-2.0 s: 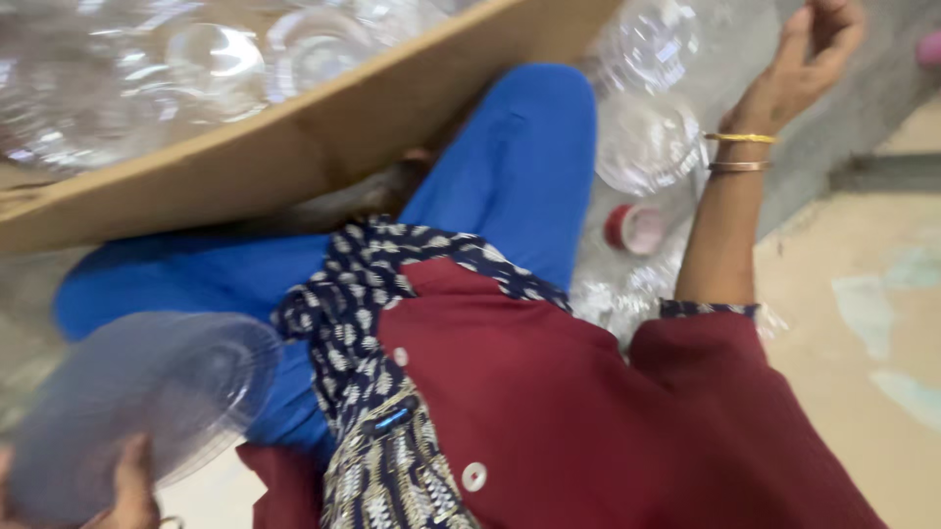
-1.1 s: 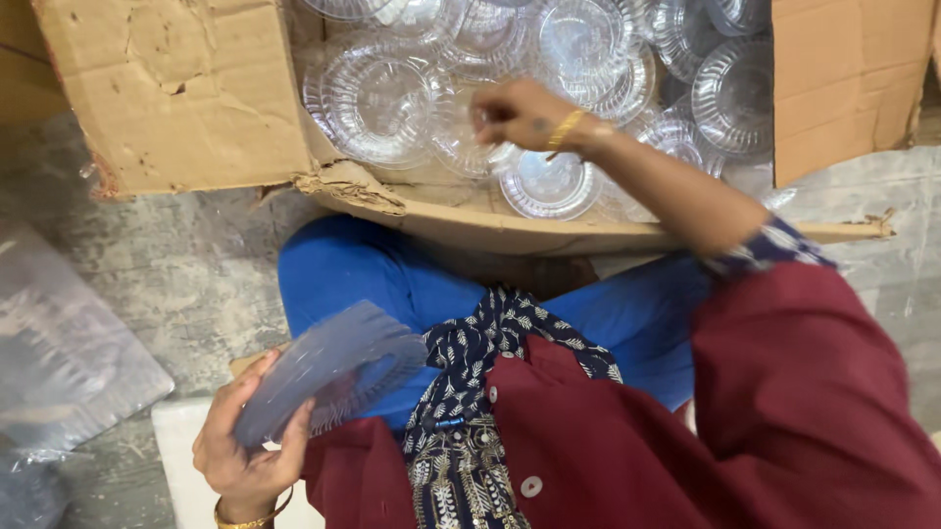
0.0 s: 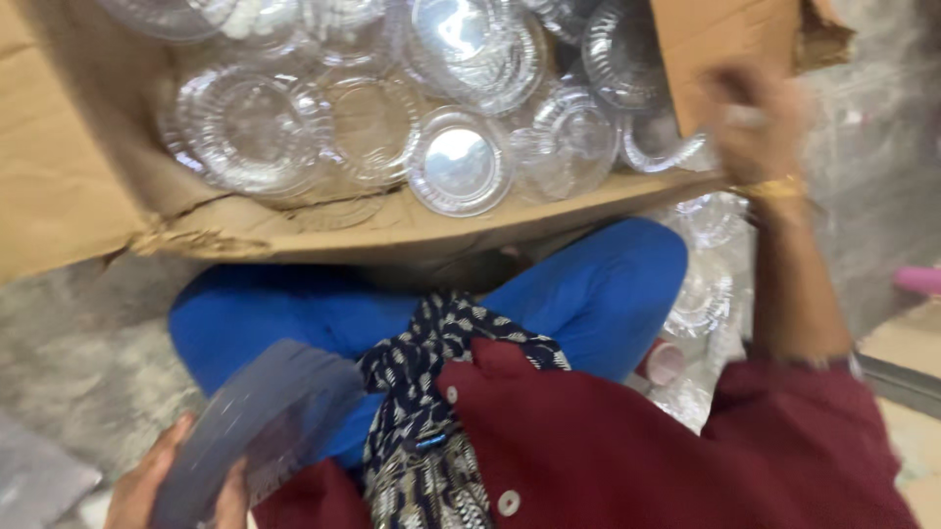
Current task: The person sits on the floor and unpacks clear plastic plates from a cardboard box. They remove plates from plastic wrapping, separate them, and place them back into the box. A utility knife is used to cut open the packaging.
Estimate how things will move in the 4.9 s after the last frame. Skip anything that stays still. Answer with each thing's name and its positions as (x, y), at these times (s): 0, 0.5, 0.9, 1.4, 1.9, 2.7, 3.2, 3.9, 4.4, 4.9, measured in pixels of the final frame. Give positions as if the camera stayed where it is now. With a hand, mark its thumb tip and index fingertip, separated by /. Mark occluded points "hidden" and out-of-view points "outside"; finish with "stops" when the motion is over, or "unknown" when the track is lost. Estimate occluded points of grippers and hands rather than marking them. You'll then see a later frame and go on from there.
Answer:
thick stack of clear plastic plates: (262, 433) (235, 459) (252, 470) (254, 440) (272, 471) outside outside outside outside (228, 476)
thin stack of clear plastic plates: (459, 162) (459, 162) (459, 162) (458, 165) (525, 86) (432, 339) (398, 434) hidden hidden hidden
clear ribbed plastic plate: (566, 143) (573, 160) (488, 193) hidden hidden hidden hidden hidden hidden hidden
left hand: (228, 448)/(155, 440) (206, 479)/(116, 475) (216, 489)/(150, 467) (225, 464)/(146, 453) (244, 484)/(175, 487) outside outside outside outside (193, 495)/outside
right hand: (724, 104)/(723, 87) (586, 144)/(562, 128) (544, 203)/(515, 193) (471, 161)/(501, 121) (571, 86)/(576, 42) (476, 385)/(503, 367) (438, 475)/(437, 485) outside/(282, 481) (315, 527)/(273, 464) (300, 452)/(233, 363)

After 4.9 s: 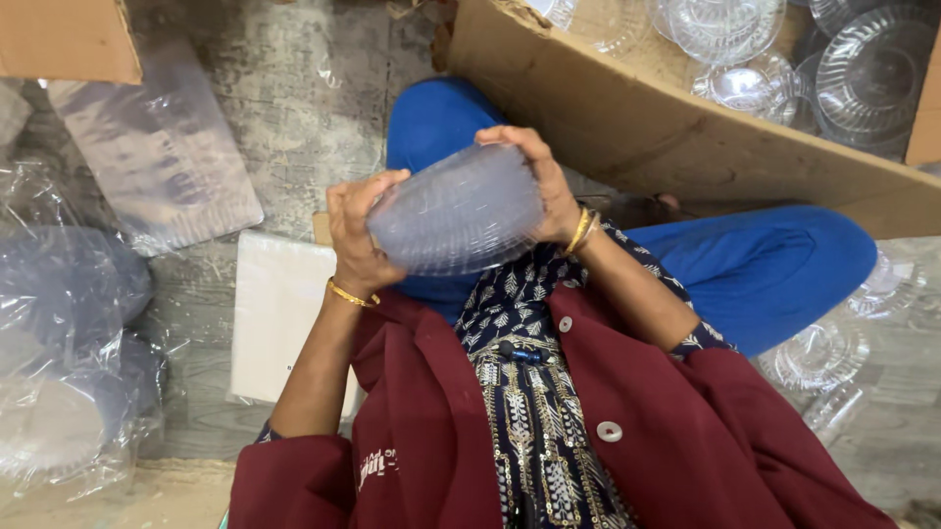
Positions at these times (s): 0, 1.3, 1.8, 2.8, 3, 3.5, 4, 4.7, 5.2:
thick stack of clear plastic plates: (454, 210) (435, 177) (417, 189) (406, 143) (407, 137) (396, 135) (426, 164) (463, 152) (456, 154)
left hand: (416, 222)/(381, 181) (406, 213)/(387, 164) (371, 196)/(345, 158) (347, 159)/(343, 123) (349, 157)/(361, 138) (354, 154)/(367, 142) (382, 179)/(307, 143) (450, 171)/(382, 125) (446, 192)/(388, 138)
right hand: (487, 229)/(506, 134) (496, 235)/(505, 203) (489, 285)/(503, 271) (502, 289)/(506, 271) (493, 273)/(503, 258) (641, 171)/(668, 150) (586, 120)/(604, 103) (511, 197)/(527, 85) (495, 180)/(547, 106)

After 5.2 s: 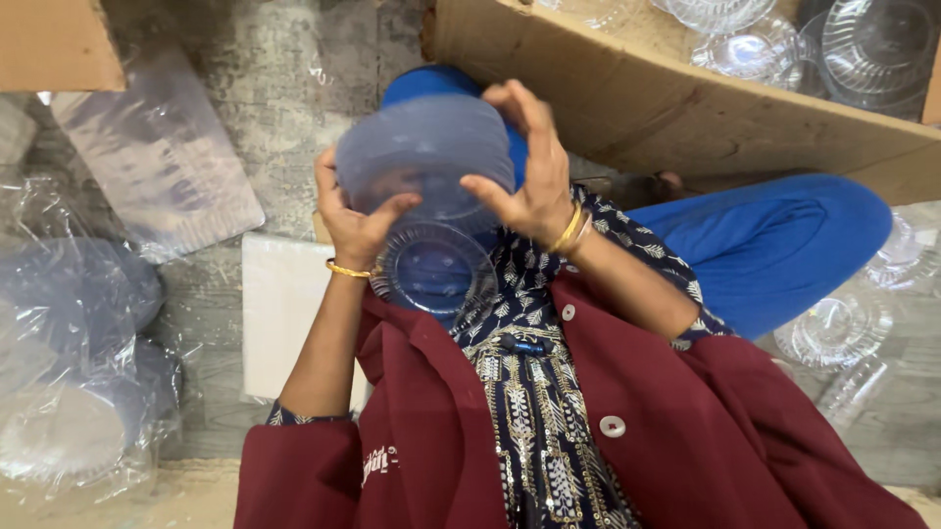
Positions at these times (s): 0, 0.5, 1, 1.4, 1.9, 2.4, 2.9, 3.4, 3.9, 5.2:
thick stack of clear plastic plates: (425, 159) (395, 125) (408, 124) (418, 117) (433, 184) (431, 179) (440, 209) (452, 196) (455, 197) (417, 194)
clear ribbed plastic plate: (432, 275) (420, 258) (454, 114) hidden hidden hidden hidden hidden hidden hidden
left hand: (421, 199)/(356, 144) (387, 157)/(323, 113) (343, 148)/(324, 122) (411, 207)/(323, 118) (410, 230)/(356, 167) (415, 211)/(355, 159) (417, 236)/(362, 189) (454, 269)/(411, 212) (448, 287)/(438, 167) (375, 260)/(381, 196)
right hand: (467, 185)/(516, 101) (469, 242)/(473, 235) (471, 140)/(507, 81) (474, 145)/(515, 78) (476, 232)/(514, 102) (451, 192)/(472, 105) (465, 212)/(485, 129) (452, 244)/(485, 139) (456, 233)/(472, 137) (449, 230)/(466, 149)

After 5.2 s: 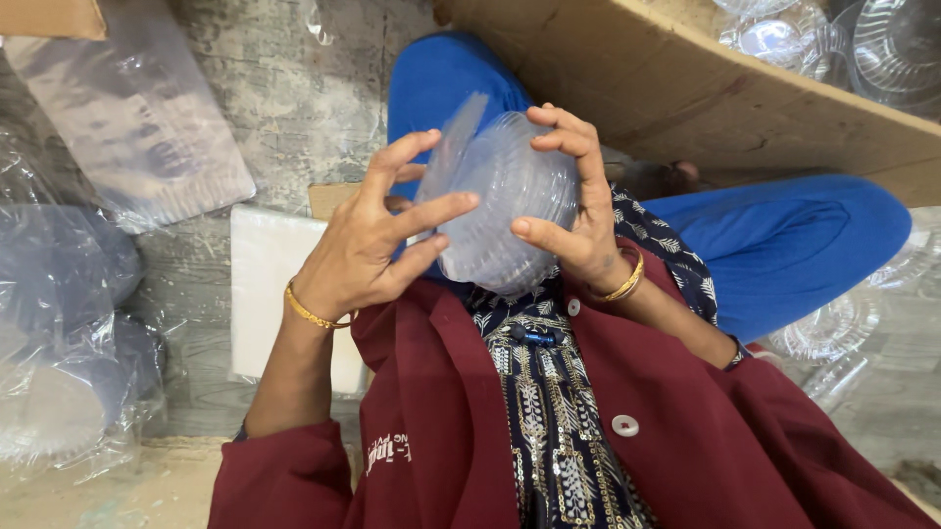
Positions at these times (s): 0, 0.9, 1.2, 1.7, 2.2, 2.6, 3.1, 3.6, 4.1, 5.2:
thick stack of clear plastic plates: (493, 194) (487, 188) (486, 190) (487, 186) (487, 182) (492, 183) (497, 181) (494, 183) (505, 177) (507, 166)
left hand: (447, 255)/(464, 196) (478, 274)/(440, 178) (474, 274)/(436, 176) (474, 274)/(432, 171) (479, 267)/(439, 167) (437, 232)/(471, 189) (498, 270)/(465, 186) (496, 268)/(463, 188) (510, 267)/(497, 186) (511, 254)/(492, 173)
right hand: (517, 229)/(540, 151) (500, 234)/(543, 150) (507, 231)/(539, 155) (513, 223)/(538, 153) (511, 219)/(533, 149) (510, 219)/(549, 125) (513, 230)/(563, 118) (514, 225)/(555, 130) (509, 225)/(553, 128) (521, 208)/(564, 115)

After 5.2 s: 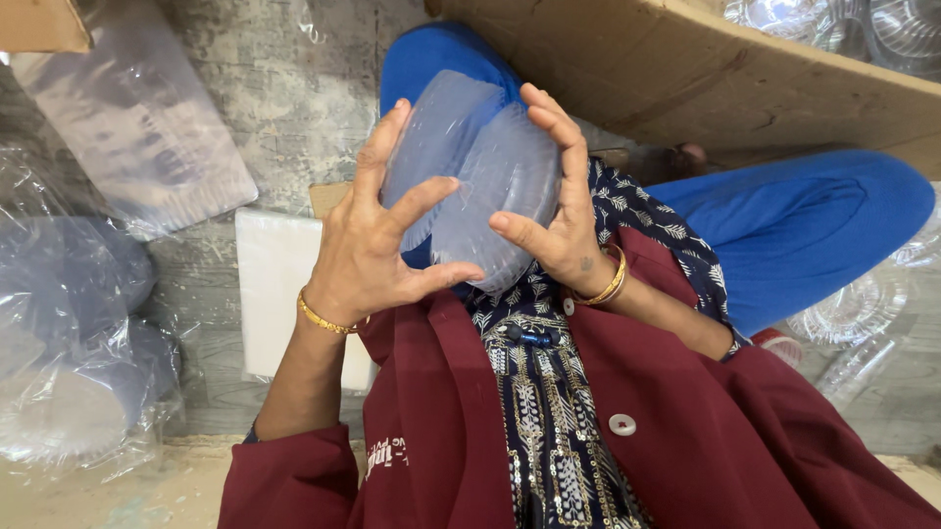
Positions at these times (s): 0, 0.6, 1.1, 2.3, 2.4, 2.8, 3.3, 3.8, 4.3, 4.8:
thick stack of clear plastic plates: (470, 179) (473, 169) (475, 159) (435, 123) (369, 109) (303, 97) (287, 85) stops
few clear plastic plates: hidden hidden hidden (527, 205) (546, 203) outside outside stops
clear plastic bag: hidden hidden hidden hidden hidden hidden hidden hidden outside (56, 118)
left hand: (482, 276)/(455, 187) (481, 258)/(469, 187) (491, 269)/(465, 176) (413, 155)/(345, 81) (343, 134)/(269, 68) (289, 115)/(248, 91) (315, 68)/(246, 13) outside outside outside
right hand: (491, 224)/(535, 119) (484, 221)/(529, 112) (489, 216)/(541, 103) (520, 228)/(553, 120) (560, 228)/(595, 108) outside outside outside (751, 9)/outside (697, 74)/(702, 49)

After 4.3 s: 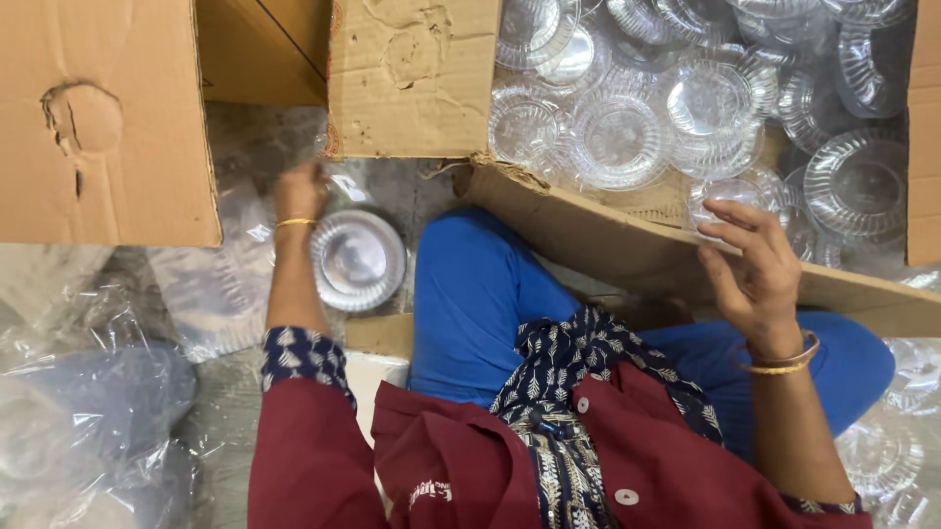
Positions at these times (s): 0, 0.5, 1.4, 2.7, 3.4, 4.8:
clear plastic bag: (306, 165) (174, 289) (507, 417) (594, 365) (544, 299) (556, 356)
left hand: (328, 164)/(326, 155) (104, 252)/(79, 242) (458, 349)/(476, 362) (510, 370)/(502, 380) (527, 357)/(532, 312) (312, 239)/(248, 239)
right hand: (703, 247)/(706, 225) (667, 298)/(667, 288) (551, 390)/(556, 396) (669, 330)/(694, 347) (524, 415)/(496, 409) (626, 367)/(621, 298)

